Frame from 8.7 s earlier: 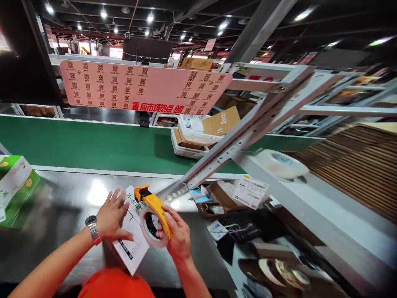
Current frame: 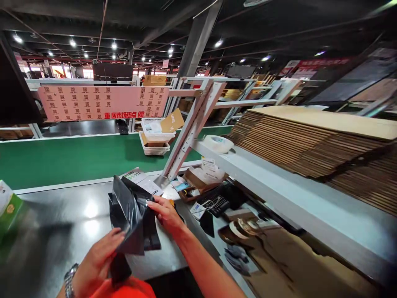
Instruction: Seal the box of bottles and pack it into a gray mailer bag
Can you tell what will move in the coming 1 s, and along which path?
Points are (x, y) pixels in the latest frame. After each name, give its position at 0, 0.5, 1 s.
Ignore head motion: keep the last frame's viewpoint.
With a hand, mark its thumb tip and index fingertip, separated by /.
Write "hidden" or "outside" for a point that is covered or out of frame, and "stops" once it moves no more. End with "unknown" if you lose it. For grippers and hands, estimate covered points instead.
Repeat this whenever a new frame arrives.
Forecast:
gray plastic mailer bag: (131, 223) (95, 228) (103, 230)
right hand: (146, 203)/(146, 207) (110, 223)/(110, 229) (132, 220)/(138, 196)

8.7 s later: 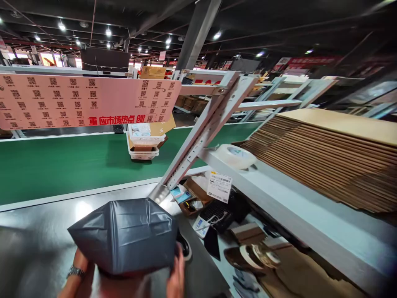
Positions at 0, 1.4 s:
gray plastic mailer bag: (127, 236) (118, 230)
left hand: (97, 247)/(98, 240) (89, 267)/(85, 275)

